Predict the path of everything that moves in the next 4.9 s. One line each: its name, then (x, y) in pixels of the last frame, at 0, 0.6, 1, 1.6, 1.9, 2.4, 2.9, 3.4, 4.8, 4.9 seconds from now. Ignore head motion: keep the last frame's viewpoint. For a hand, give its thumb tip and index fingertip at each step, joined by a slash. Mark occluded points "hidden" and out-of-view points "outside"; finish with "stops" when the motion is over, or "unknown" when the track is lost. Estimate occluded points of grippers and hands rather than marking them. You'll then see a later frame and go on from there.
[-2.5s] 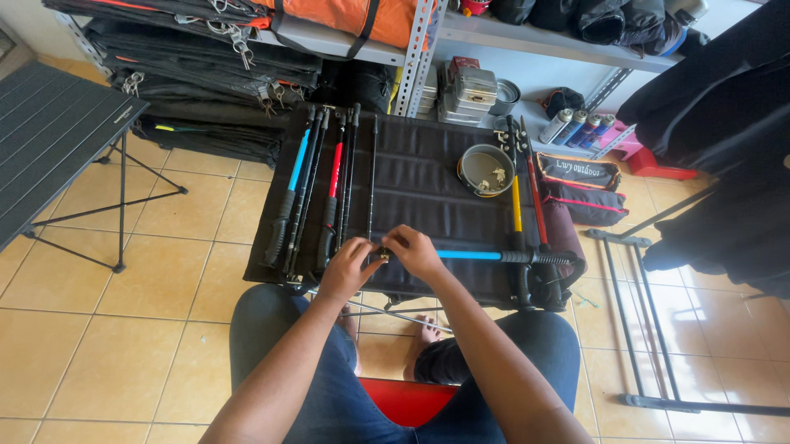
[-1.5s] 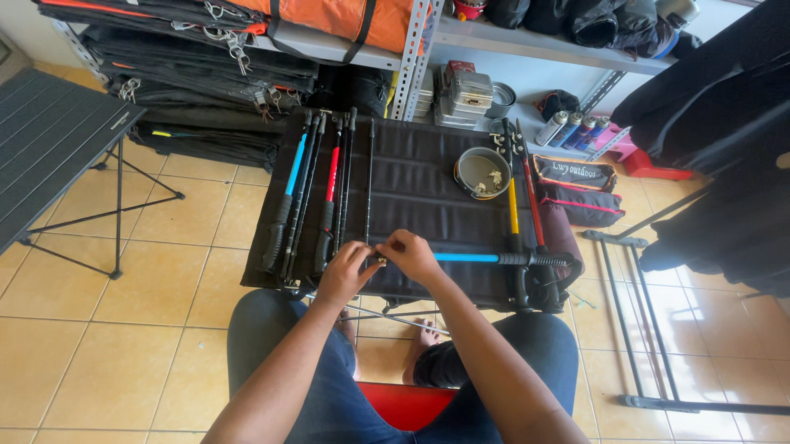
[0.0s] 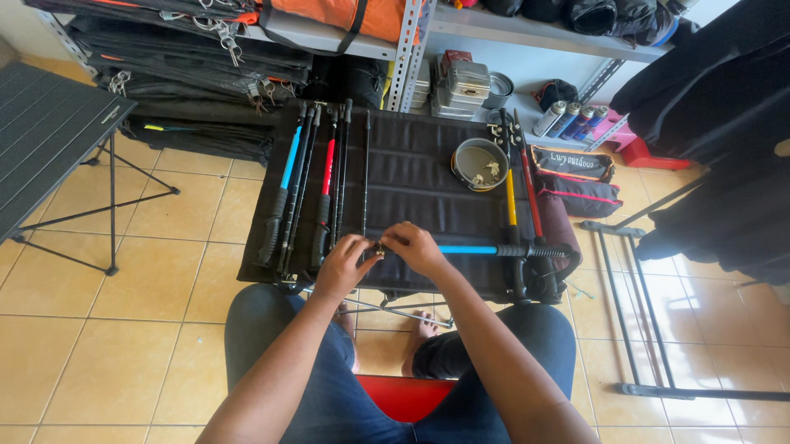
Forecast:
blue trekking pole: (464, 249) (471, 248) (476, 245) (476, 247) (475, 248) (469, 237) (457, 226) (435, 244) (403, 284) (402, 285)
red trekking pole: (532, 201) (532, 201) (532, 201) (532, 201) (532, 201) (532, 201) (532, 201) (532, 201) (524, 234) (518, 237)
left hand: (379, 256)/(373, 246) (379, 256)/(374, 234) (376, 249)/(375, 235) (375, 251)/(376, 239) (378, 253)/(380, 241) (376, 249)/(379, 239) (377, 247)/(382, 237) (362, 264)/(363, 255) (325, 278)/(332, 273) (322, 281)/(330, 276)
right hand: (383, 239)/(383, 237) (407, 248)/(401, 239) (414, 247)/(408, 237) (413, 249)/(407, 241) (412, 253)/(407, 243) (503, 251)/(503, 236) (562, 242)/(558, 234) (526, 275)/(525, 271) (494, 296)/(503, 286) (491, 303)/(500, 292)

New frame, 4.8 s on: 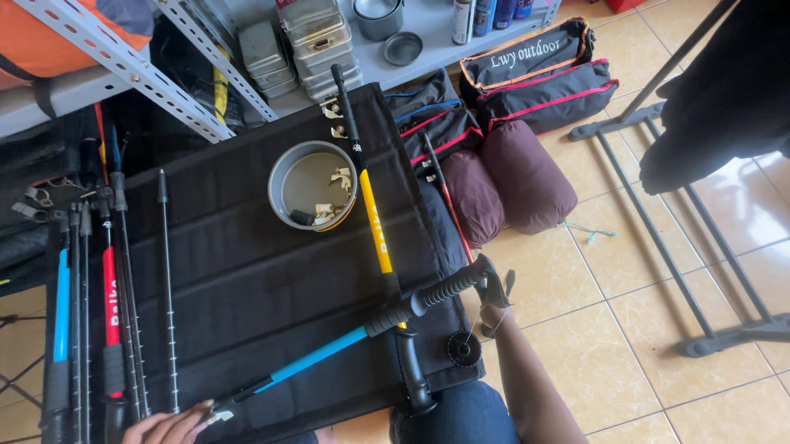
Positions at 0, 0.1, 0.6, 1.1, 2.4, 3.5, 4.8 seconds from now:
blue trekking pole: (321, 354) (321, 354) (309, 322) (316, 306) (329, 308) (337, 301) (347, 318)
red trekking pole: (454, 220) (454, 220) (449, 191) (471, 177) (439, 202) (425, 176) (420, 201)
left hand: (191, 421)/(205, 402) (190, 426)/(206, 406) (175, 406)/(182, 400) (197, 413)/(199, 382) (232, 367)/(235, 350) (234, 363)/(231, 344) (259, 354)/(256, 342)
right hand: (472, 282)/(480, 262) (473, 287)/(481, 267) (479, 269)/(487, 270) (494, 251)/(489, 246) (485, 276)/(479, 255) (449, 255)/(469, 237) (484, 253)/(490, 245)

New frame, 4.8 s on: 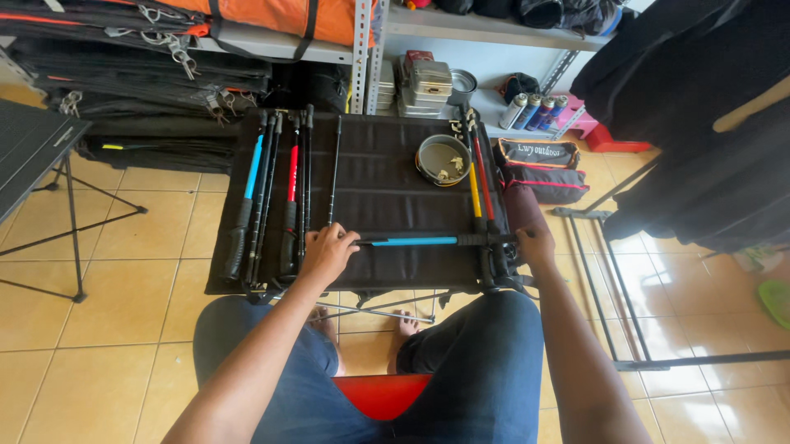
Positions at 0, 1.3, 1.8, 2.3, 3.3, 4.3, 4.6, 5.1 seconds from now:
left hand: (357, 247)/(355, 240) (324, 251)/(326, 239) (321, 251)/(326, 239) stops
right hand: (511, 233)/(513, 233) (413, 220)/(413, 216) (457, 168)/(458, 158) (456, 164)/(453, 157) (326, 256)/(329, 252) (332, 248)/(339, 250) stops

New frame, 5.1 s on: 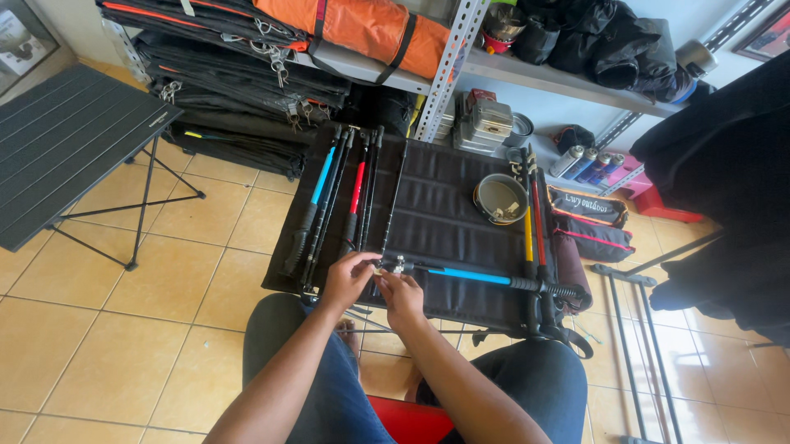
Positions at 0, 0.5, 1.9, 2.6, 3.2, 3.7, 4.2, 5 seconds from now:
right hand: (385, 269)/(393, 273) (387, 271)/(392, 274) (504, 212)/(502, 211) (463, 207)/(461, 202) (387, 262)/(382, 253) (382, 262)/(379, 256) (379, 263)/(379, 257) (377, 261)/(374, 248)

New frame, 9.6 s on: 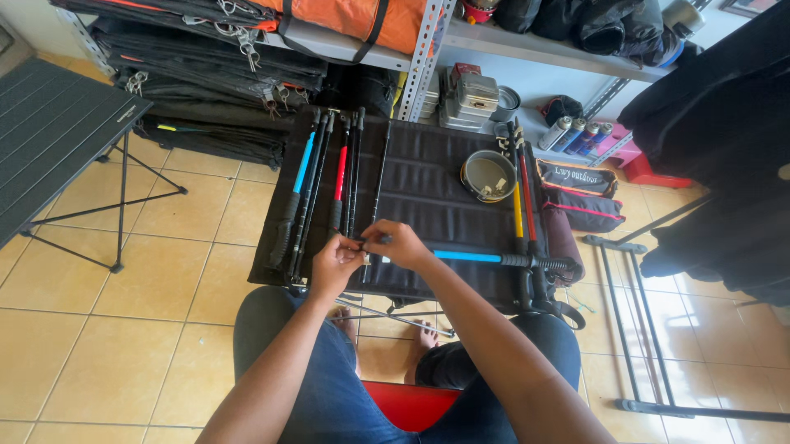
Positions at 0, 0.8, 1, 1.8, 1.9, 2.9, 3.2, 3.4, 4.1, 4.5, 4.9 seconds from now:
right hand: (364, 249)/(363, 236) (363, 244)/(366, 231) (364, 241)/(366, 234) (362, 246)/(363, 236) (362, 246)/(363, 236) (363, 247)/(362, 237) (361, 247)/(363, 239) (382, 241)/(382, 235) (414, 255)/(411, 247) stops

